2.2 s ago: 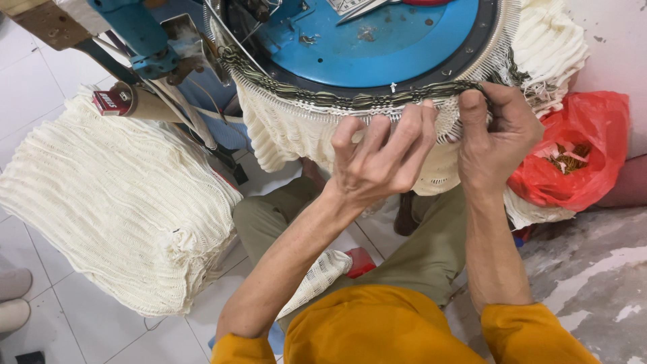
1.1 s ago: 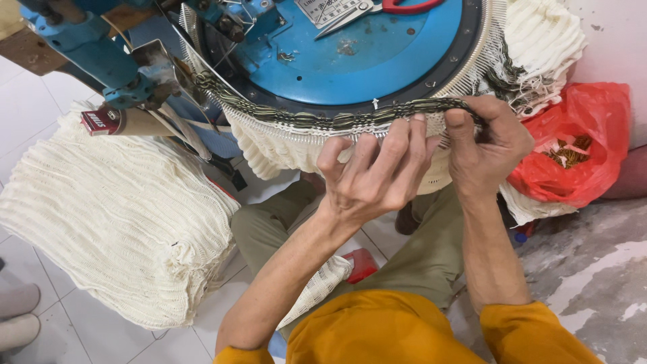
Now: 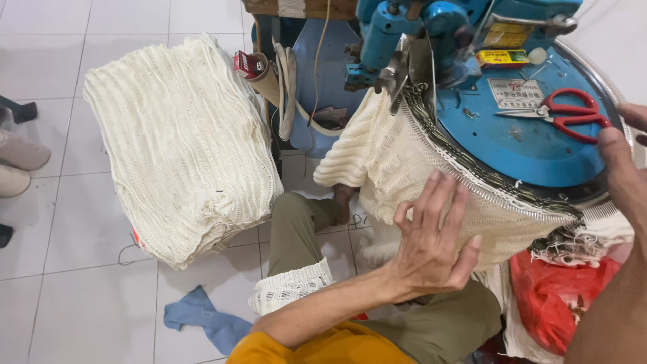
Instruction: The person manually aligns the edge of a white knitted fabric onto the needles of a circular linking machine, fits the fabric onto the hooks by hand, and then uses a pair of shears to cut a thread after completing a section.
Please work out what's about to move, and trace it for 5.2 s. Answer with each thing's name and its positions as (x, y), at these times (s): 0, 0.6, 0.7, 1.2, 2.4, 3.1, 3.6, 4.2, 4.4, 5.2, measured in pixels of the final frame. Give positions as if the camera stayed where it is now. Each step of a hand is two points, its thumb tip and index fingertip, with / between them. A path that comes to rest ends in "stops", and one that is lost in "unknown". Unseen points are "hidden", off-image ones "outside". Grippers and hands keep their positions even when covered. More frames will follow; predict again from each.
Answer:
red-handled scissors: (551, 114) (554, 118) (578, 109) (378, 211) hidden (584, 141) stops
white knitted fabric with dark edging: (425, 182) (430, 196) (430, 196) (430, 196) (421, 193) (435, 174) (455, 216) (504, 237) (503, 242) (454, 226)
linking machine needle ring: (495, 197) (484, 192) (484, 192) (484, 192) (484, 192) (546, 212) (535, 209) stops
left hand: (469, 225)/(444, 175) (381, 71)/(376, 76) (379, 62)/(381, 68) (321, 123)/(324, 129) (388, 254)/(383, 260) (512, 198)/(547, 193) (520, 217)/(525, 204) (512, 192)/(515, 189) (512, 190)/(509, 186) (503, 187)/(511, 169)
right hand: (605, 120)/(619, 99) (585, 141)/(565, 108) (580, 147)/(585, 112) (380, 217)/(366, 223) unknown

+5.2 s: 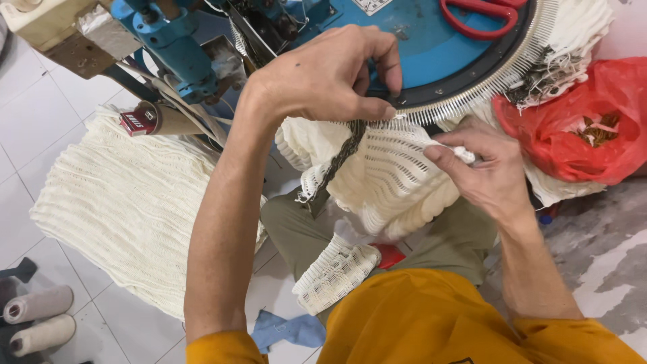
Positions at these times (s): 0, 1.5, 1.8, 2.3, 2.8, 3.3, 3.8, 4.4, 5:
white knitted fabric with dark edging: (384, 172) (374, 172) (378, 175) (380, 175) (377, 173) (378, 178) (383, 174) (393, 172) (398, 170)
left hand: (393, 116)/(390, 91) (393, 123)/(382, 99) (393, 120)/(380, 100) (400, 127)/(382, 101) (394, 118)/(381, 102) (401, 111)/(403, 100) (412, 116)/(404, 101) (413, 108)/(426, 100) (430, 107)/(428, 102)
right hand: (423, 155)/(430, 148) (415, 132)/(429, 133) (426, 133)/(439, 130) (423, 135)/(431, 129) (421, 130)/(429, 130) (423, 136)/(437, 134) (436, 127)/(447, 126) (447, 133)/(456, 136) (460, 121)/(469, 119)

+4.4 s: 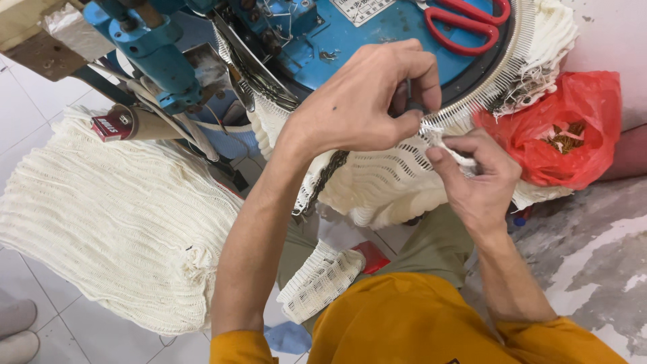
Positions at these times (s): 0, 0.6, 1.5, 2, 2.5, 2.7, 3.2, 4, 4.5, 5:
white knitted fabric with dark edging: (382, 180) (392, 177) (403, 173) (409, 170) (404, 168) (410, 168) (422, 165) (426, 165) (433, 164) (443, 159)
left hand: (406, 119)/(420, 112) (423, 119)/(421, 114) (442, 120)/(447, 106) (451, 110)/(450, 101) (453, 107)/(454, 97) (462, 109)/(456, 94) (462, 106)/(459, 96) (478, 104)/(456, 90) (483, 102)/(465, 89) (487, 106)/(471, 89)
right hand: (437, 143)/(445, 146) (450, 131)/(459, 130) (459, 126)/(473, 124) (472, 118)/(479, 116) (480, 138)/(476, 155) (465, 141)/(476, 130) (487, 115)/(495, 112) (480, 112)/(492, 111) (478, 131)/(488, 124) (496, 113)/(504, 108)

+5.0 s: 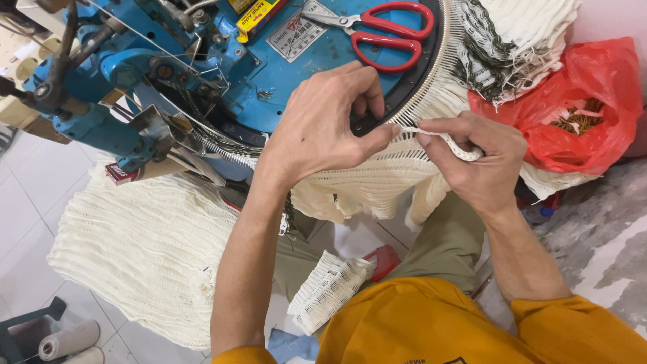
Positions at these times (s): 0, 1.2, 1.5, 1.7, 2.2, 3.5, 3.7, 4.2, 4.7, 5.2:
white knitted fabric with dark edging: (366, 182) (369, 182) (368, 186) (360, 189) (380, 183) (382, 181) (382, 181) (384, 177) (393, 168) (394, 165)
left hand: (388, 131)/(372, 117) (391, 128)/(372, 116) (397, 128)/(368, 115) (391, 121)/(370, 113) (407, 121)/(369, 112) (406, 114)/(373, 110) (408, 111)/(376, 104) (410, 103)/(391, 99) (417, 97)/(390, 94) (425, 95)/(392, 92)
right hand: (420, 129)/(424, 123) (416, 125)/(420, 115) (422, 118)/(425, 112) (419, 131)/(429, 146) (435, 129)/(440, 120) (436, 110)/(438, 102) (436, 106)/(440, 99) (464, 112)/(456, 132) (445, 96)/(450, 87) (449, 87)/(450, 79)

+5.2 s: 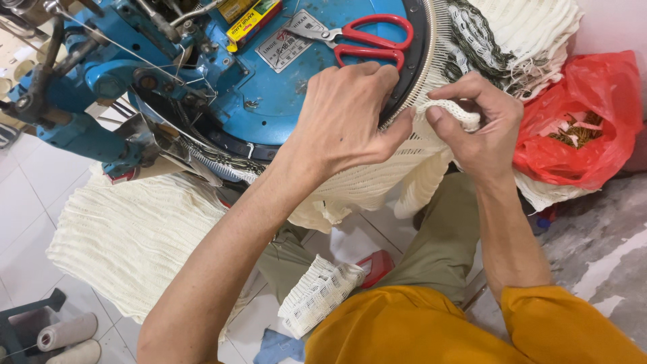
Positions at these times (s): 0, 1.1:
left hand: (404, 113)/(371, 108) (412, 106)/(419, 44)
right hand: (431, 105)/(433, 96) (443, 108)/(448, 109)

